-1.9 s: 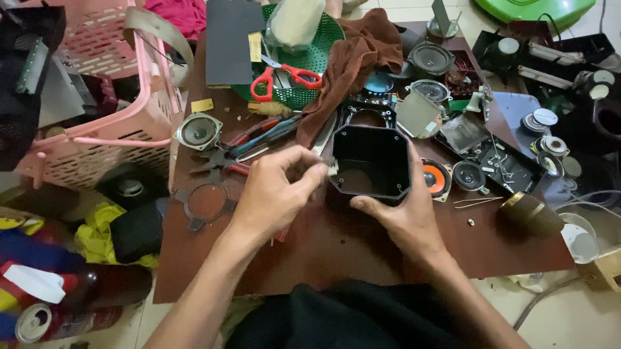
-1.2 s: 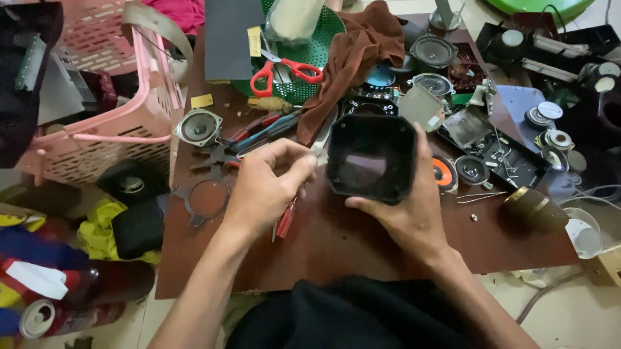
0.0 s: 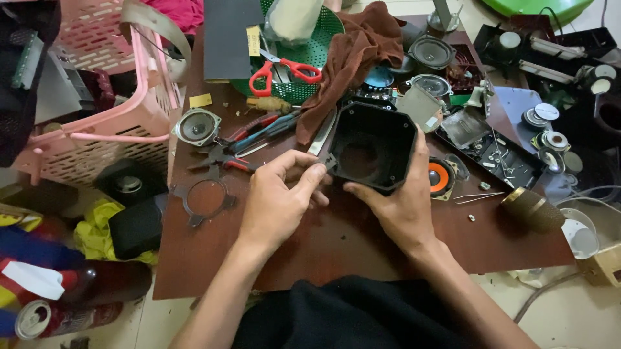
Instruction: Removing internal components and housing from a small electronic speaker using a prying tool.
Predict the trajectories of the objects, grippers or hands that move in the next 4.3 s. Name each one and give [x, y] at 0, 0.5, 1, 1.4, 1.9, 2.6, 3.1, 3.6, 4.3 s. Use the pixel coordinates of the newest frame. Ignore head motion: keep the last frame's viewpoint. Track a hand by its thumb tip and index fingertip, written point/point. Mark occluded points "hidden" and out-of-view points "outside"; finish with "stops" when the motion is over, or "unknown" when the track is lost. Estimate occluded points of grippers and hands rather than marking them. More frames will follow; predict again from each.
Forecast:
black plastic speaker housing: [373, 147] [370, 145] [372, 145] [371, 145] [371, 144] [367, 154] [370, 146] [356, 156] [362, 160]
small razor blade: [328, 163] [326, 162] [324, 161] [321, 163] [320, 163] [306, 147] [302, 147] [306, 137] [314, 154]
left hand: [319, 170]/[325, 171] [316, 169]/[320, 166] [317, 170]/[321, 168] [317, 172]/[321, 171] [318, 173]/[322, 173] [305, 158]/[314, 161] [301, 160]/[307, 160] [306, 153]/[310, 150] [312, 168]/[313, 164]
right hand: [349, 187]/[410, 123] [347, 186]/[410, 121] [347, 186]/[411, 122] [347, 185]/[411, 119] [347, 184]/[411, 119] [355, 156]/[406, 124] [347, 188]/[418, 123] [365, 200]/[354, 179] [347, 200]/[412, 135]

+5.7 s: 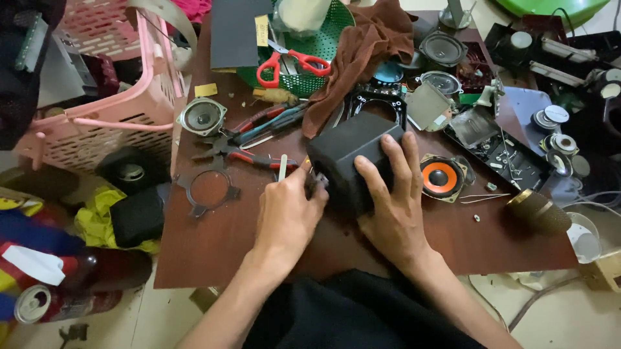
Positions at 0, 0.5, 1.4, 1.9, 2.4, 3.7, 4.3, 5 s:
small razor blade: [319, 180] [324, 179] [322, 173] [322, 177] [332, 189] [332, 187] [339, 191] [327, 181]
left hand: [325, 186]/[316, 171] [329, 184]/[322, 162] [323, 180]/[313, 181] [328, 190]/[330, 195] [329, 195]/[329, 196] [330, 197]/[334, 200] [336, 194]/[339, 199] [322, 185]/[322, 192]
right hand: [369, 195]/[356, 155] [369, 197]/[360, 155] [369, 198]/[360, 157] [369, 198]/[359, 157] [370, 193]/[360, 153] [376, 190]/[361, 153] [379, 191]/[363, 153] [333, 219]/[359, 143]

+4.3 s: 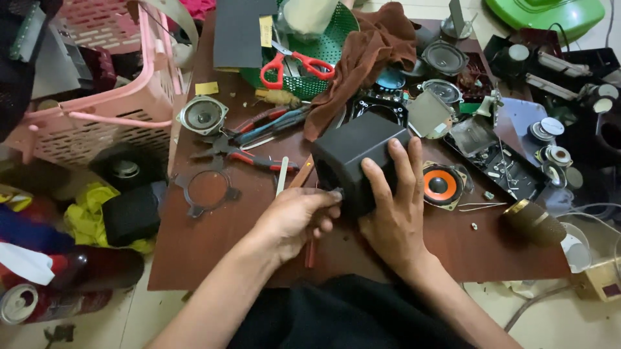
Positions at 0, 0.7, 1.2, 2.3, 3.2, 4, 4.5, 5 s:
black plastic speaker housing: [360, 161] [356, 156] [367, 163] [378, 170] [379, 165] [371, 169] stops
small razor blade: [338, 194] [326, 183] hidden hidden [345, 194] [319, 153] [313, 150] [322, 154]
left hand: [334, 197]/[337, 201] [321, 188]/[320, 194] [343, 202]/[344, 209] [325, 186]/[326, 171] [342, 194]/[343, 208] [314, 160]/[317, 152] [313, 159]/[312, 156] [317, 161]/[318, 165]
right hand: [377, 194]/[364, 156] [332, 221]/[360, 146] [348, 195]/[408, 134] [357, 210]/[428, 164] [359, 211]/[426, 169] [362, 220]/[416, 157] stops

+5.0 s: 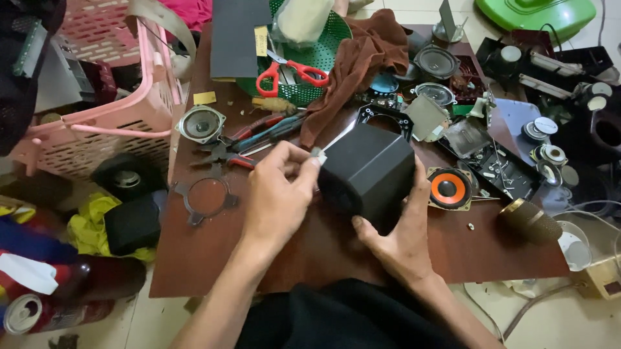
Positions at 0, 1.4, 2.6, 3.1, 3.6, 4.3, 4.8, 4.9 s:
small razor blade: [317, 157] [332, 158] [330, 155] [309, 168] [293, 161] [311, 140] [348, 169] [342, 166]
left hand: [313, 164]/[314, 168] [327, 166]/[327, 169] [324, 162]/[323, 163] [307, 176]/[310, 178] [291, 166]/[294, 169] [308, 150]/[308, 151] [344, 173]/[339, 175] [340, 174]/[335, 174]
right hand: [358, 219]/[412, 157] [358, 217]/[413, 154] [360, 218]/[413, 154] [374, 223]/[423, 153] [390, 230]/[399, 152] [334, 209]/[403, 157] [356, 223]/[407, 149] [356, 223]/[406, 149]

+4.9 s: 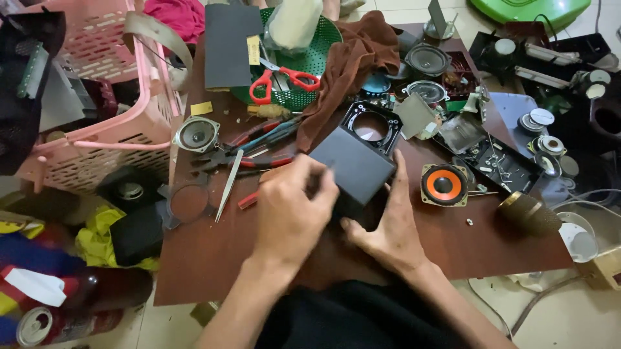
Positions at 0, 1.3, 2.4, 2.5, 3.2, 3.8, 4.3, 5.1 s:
small razor blade: [329, 170] [326, 164] [359, 184] [357, 179] [364, 181] [328, 147] [364, 168] [333, 134]
left hand: [327, 178]/[322, 178] [325, 170]/[321, 174] [358, 188]/[353, 196] [355, 183]/[349, 188] [353, 181]/[349, 185] [326, 153]/[319, 154] [359, 175]/[353, 175] [330, 140]/[328, 145]

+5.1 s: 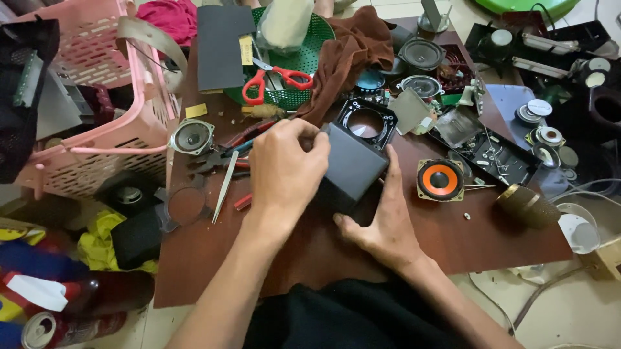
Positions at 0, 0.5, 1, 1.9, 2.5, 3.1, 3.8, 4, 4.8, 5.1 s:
black plastic speaker housing: [344, 168] [341, 168] [342, 179] [346, 174] [346, 178] [346, 178] [346, 169] [353, 176] [354, 180] [353, 182]
small razor blade: [323, 131] [319, 127] [306, 136] [298, 135] [302, 155] [306, 166] [306, 170] [293, 162] [308, 141] [302, 147]
left hand: [321, 137]/[319, 142] [319, 131]/[316, 132] [306, 142]/[304, 142] [295, 140]/[298, 142] [301, 160]/[305, 164] [305, 172]/[309, 174] [307, 176]/[308, 180] [292, 166]/[296, 171] [307, 143]/[309, 148] [301, 150]/[306, 154]
right hand: [335, 222]/[390, 145] [334, 222]/[389, 145] [335, 224]/[378, 129] [346, 199]/[366, 126] [334, 196]/[346, 151] [344, 203]/[366, 129] [348, 184]/[371, 122] [357, 147]/[365, 133] [358, 183]/[376, 133] [360, 186]/[374, 135]

